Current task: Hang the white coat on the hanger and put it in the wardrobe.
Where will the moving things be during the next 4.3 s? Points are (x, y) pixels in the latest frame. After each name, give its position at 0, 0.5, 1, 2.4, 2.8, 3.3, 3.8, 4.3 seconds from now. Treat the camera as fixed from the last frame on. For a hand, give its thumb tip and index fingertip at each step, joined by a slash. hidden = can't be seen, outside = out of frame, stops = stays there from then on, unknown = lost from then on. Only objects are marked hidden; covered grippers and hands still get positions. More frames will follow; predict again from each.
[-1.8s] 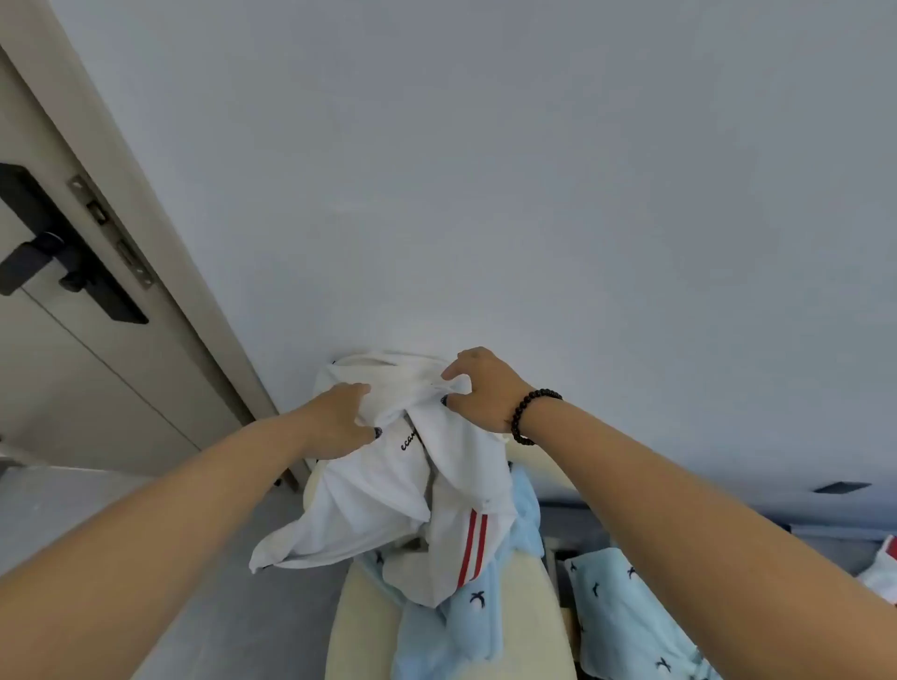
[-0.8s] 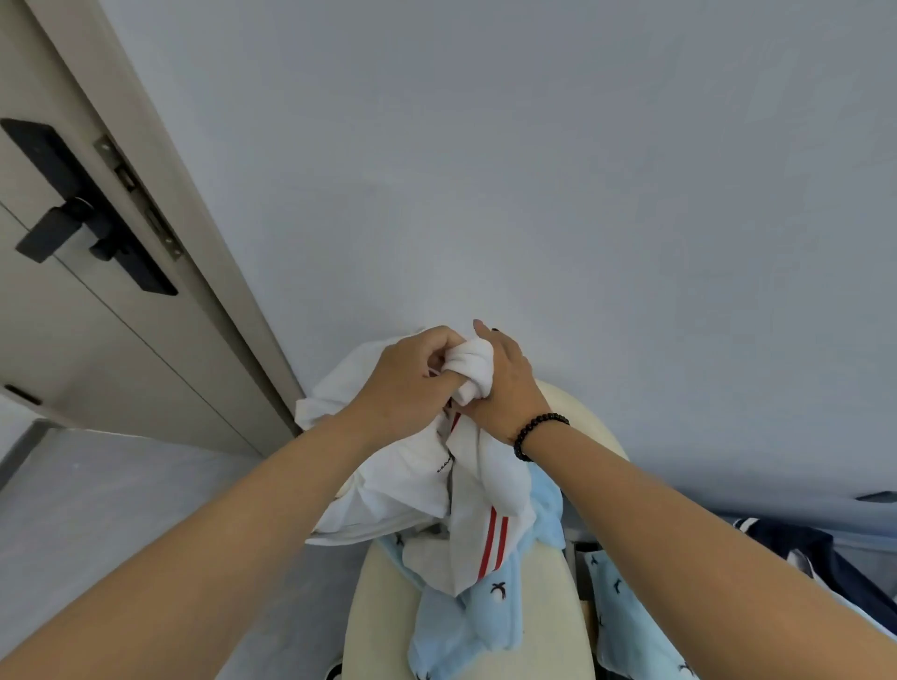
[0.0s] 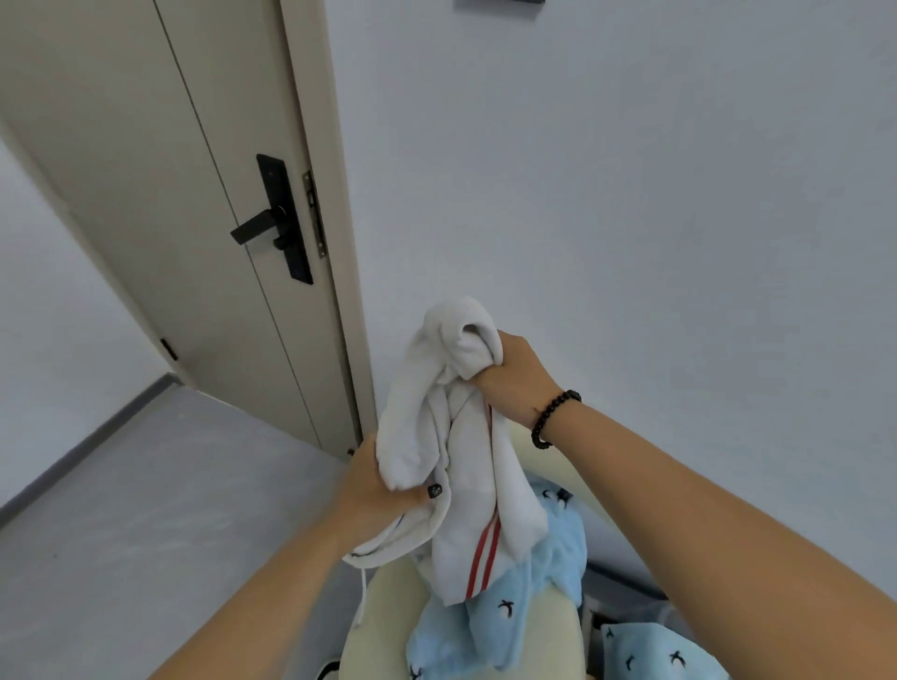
white hooded coat with red stripes: (451, 449) (364, 455) (120, 588) hidden hidden hidden hidden hidden
left hand: (441, 490)/(411, 432) (318, 540)/(325, 549) outside unknown
right hand: (462, 361)/(451, 357) (360, 364)/(351, 360) (76, 473)/(83, 443) unknown

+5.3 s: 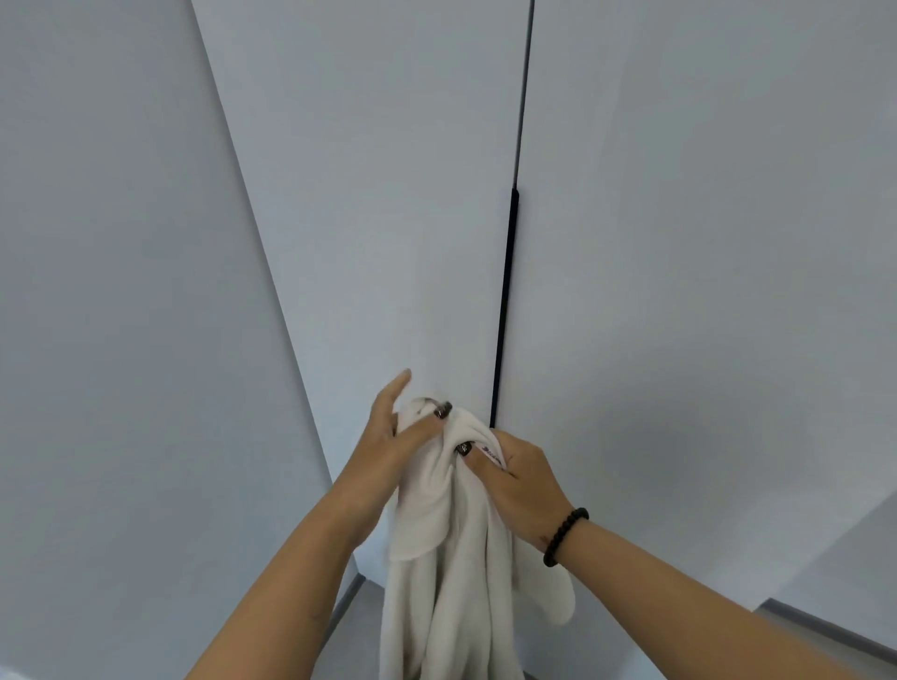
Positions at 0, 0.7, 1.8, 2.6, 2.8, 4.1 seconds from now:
white hooded coat with red stripes: (451, 554) (396, 481) (323, 541) outside outside outside
white wardrobe door with black handle: (687, 322) (725, 359) (719, 412) (778, 561) outside outside
left hand: (445, 412)/(415, 365) (403, 392)/(406, 398) (379, 420)/(382, 407) outside outside (485, 509)/(480, 473)
right hand: (465, 443)/(466, 456) (483, 362)/(492, 340) (490, 407)/(486, 394) outside outside (563, 592)/(567, 653)

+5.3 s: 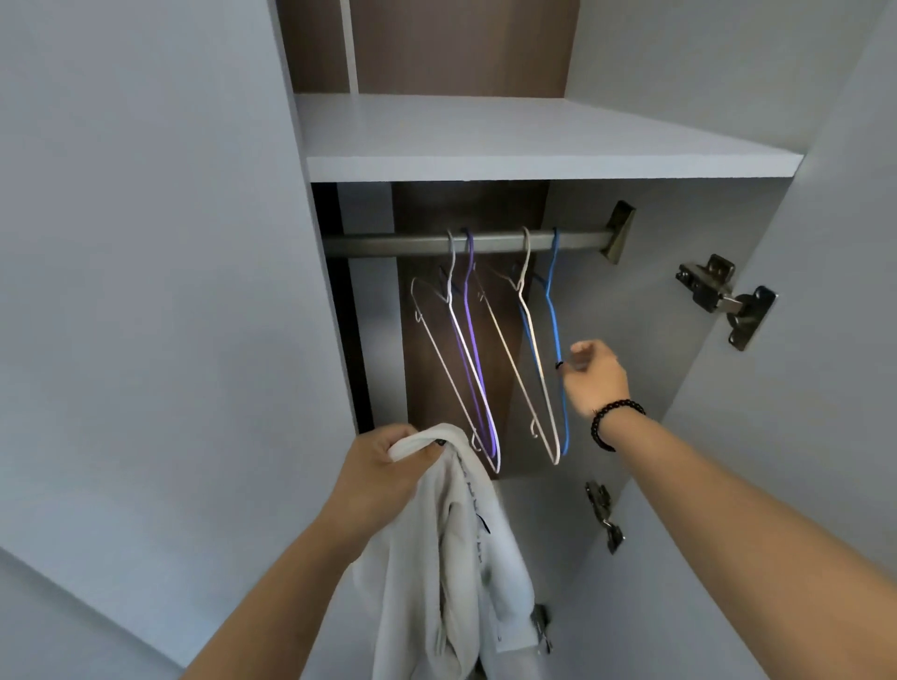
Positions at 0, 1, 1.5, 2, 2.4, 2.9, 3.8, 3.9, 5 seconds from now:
white hooded coat with red stripes: (446, 561) (427, 587) outside outside outside outside outside outside hidden
blue hanger: (555, 344) (603, 361) (615, 674) outside outside hidden hidden hidden hidden
left hand: (440, 437)/(434, 459) (405, 439)/(407, 457) (347, 625)/(345, 643) outside outside outside outside outside unknown
right hand: (562, 361)/(570, 350) (610, 375)/(603, 394) (642, 634)/outside outside outside unknown

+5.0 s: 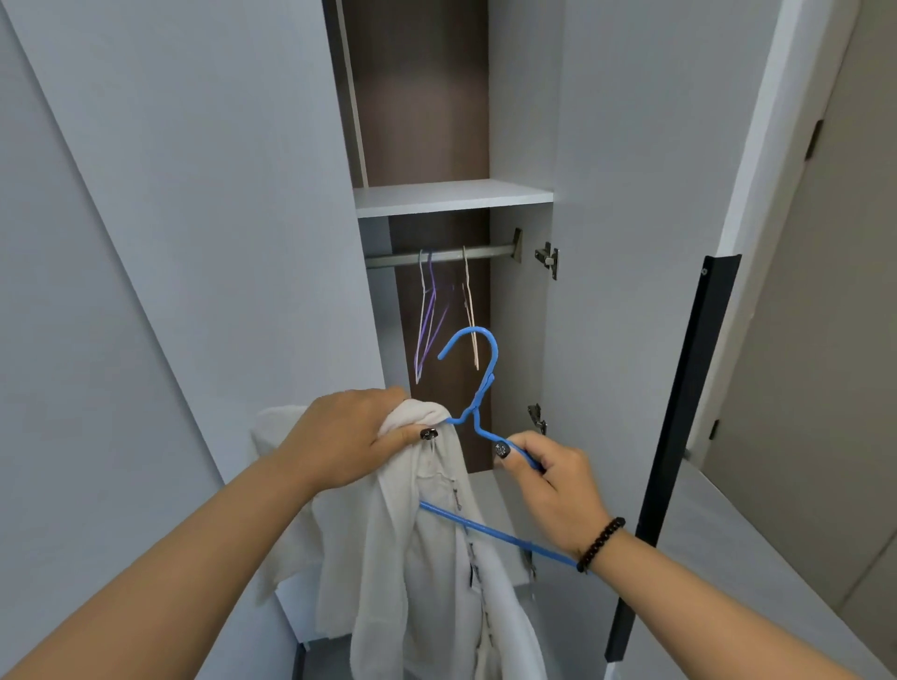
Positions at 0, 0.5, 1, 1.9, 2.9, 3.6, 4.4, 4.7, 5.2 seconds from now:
white hooded coat with red stripes: (413, 547) (360, 567) (271, 603) (267, 610) (343, 598) (407, 563) (417, 551) (420, 568) (460, 549)
blue hanger: (469, 470) (420, 426) (339, 426) (193, 508) (333, 507) (393, 471) (399, 457) (410, 460) (412, 470)
left hand: (426, 427)/(405, 419) (384, 408)/(351, 419) (286, 401)/(252, 425) (118, 472)/(69, 517) (287, 483)/(262, 506) (364, 450)/(336, 483) (373, 444)/(347, 469) (393, 447)/(362, 466) (395, 453)/(373, 466)
right hand: (500, 448)/(495, 463) (485, 542)/(474, 540) (345, 571)/(350, 562) (504, 500)/(501, 514) (429, 451)/(430, 451) (437, 435)/(449, 405) (463, 396)/(476, 332) (449, 386)/(435, 345) (446, 376)/(438, 341)

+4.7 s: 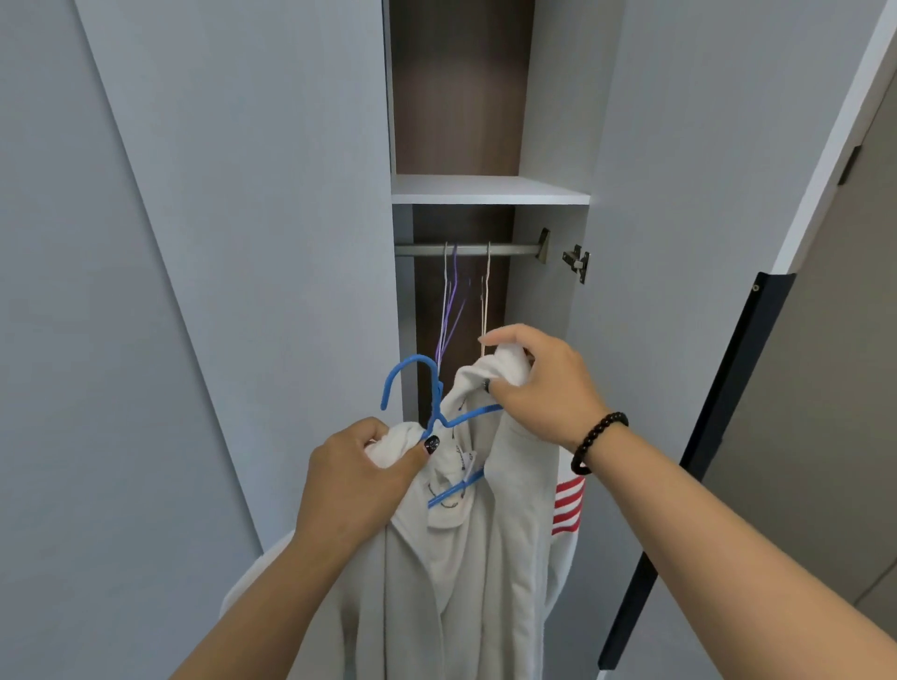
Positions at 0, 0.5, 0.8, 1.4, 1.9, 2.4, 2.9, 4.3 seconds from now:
white hooded coat with red stripes: (448, 561) (493, 545) (489, 528) (491, 555) (544, 556) (602, 544) (580, 521) (547, 390)
blue hanger: (442, 451) (446, 461) (408, 444) (449, 452) (522, 449) (595, 436) (574, 428) (564, 344)
left hand: (426, 436)/(393, 452) (431, 442)/(406, 454) (391, 423)/(378, 436) (447, 434)/(435, 434) (523, 434)/(501, 427) (580, 444)/(578, 415) (534, 442)/(509, 440) (561, 355)/(539, 330)
right hand: (487, 380)/(477, 338) (489, 370)/(481, 333) (583, 364)/(568, 363) (567, 421)/(554, 433) (565, 446)/(585, 445) (618, 431)/(648, 466) (603, 420)/(639, 454) (581, 342)/(597, 351)

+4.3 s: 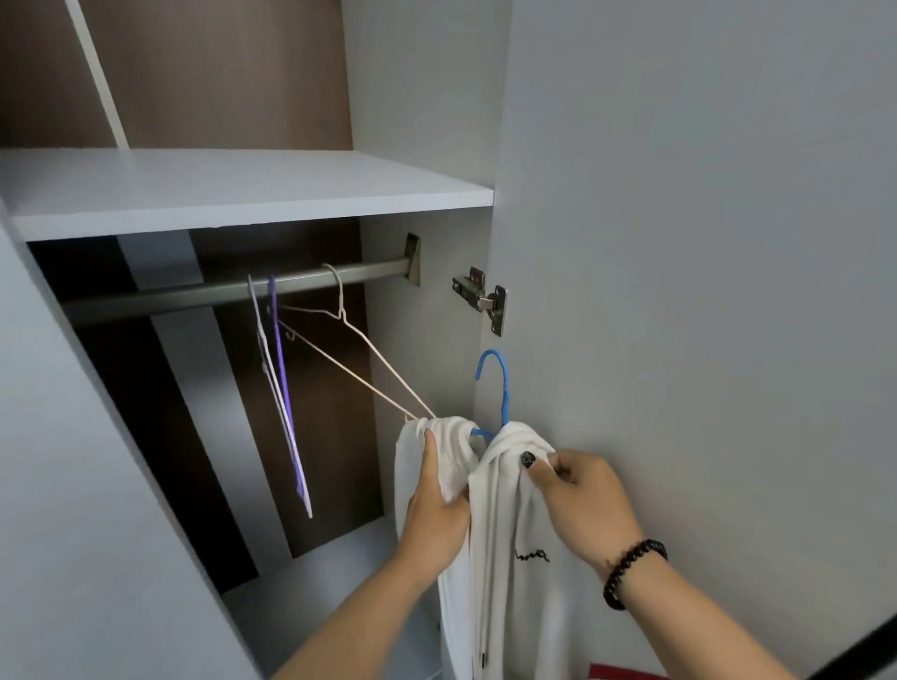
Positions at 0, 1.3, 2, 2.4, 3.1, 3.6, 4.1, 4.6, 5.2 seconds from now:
white hooded coat with red stripes: (491, 561) (457, 507) (521, 594) (489, 551) (432, 477) (399, 459) (384, 474) (376, 468) (361, 413)
blue hanger: (498, 456) (499, 455) (568, 550) (538, 514) (476, 428) (454, 413) (439, 430) (406, 390) (368, 296)
peach hanger: (350, 353) (350, 353) (350, 353) (350, 353) (374, 346) (371, 341) (279, 349) (254, 364) (246, 367)
purple hanger: (285, 393) (285, 393) (285, 393) (285, 393) (285, 393) (285, 393) (260, 357) (231, 387) (231, 387)
white hanger: (273, 393) (273, 393) (273, 393) (273, 393) (273, 393) (273, 393) (243, 360) (214, 391) (214, 391)
left hand: (494, 470)/(443, 419) (476, 454)/(487, 449) (536, 528)/(547, 514) (517, 497)/(524, 478) (390, 379)/(362, 333) (382, 357)/(386, 371) (286, 367)/(302, 381) (265, 383)/(265, 389) (261, 411)/(238, 395)
right hand: (529, 456)/(570, 487) (498, 446)/(532, 501) (552, 567)/(549, 552) (517, 527)/(526, 522) (469, 429)/(486, 447) (444, 418)/(460, 430) (421, 429)/(434, 439) (393, 394)/(412, 407) (352, 289)/(365, 297)

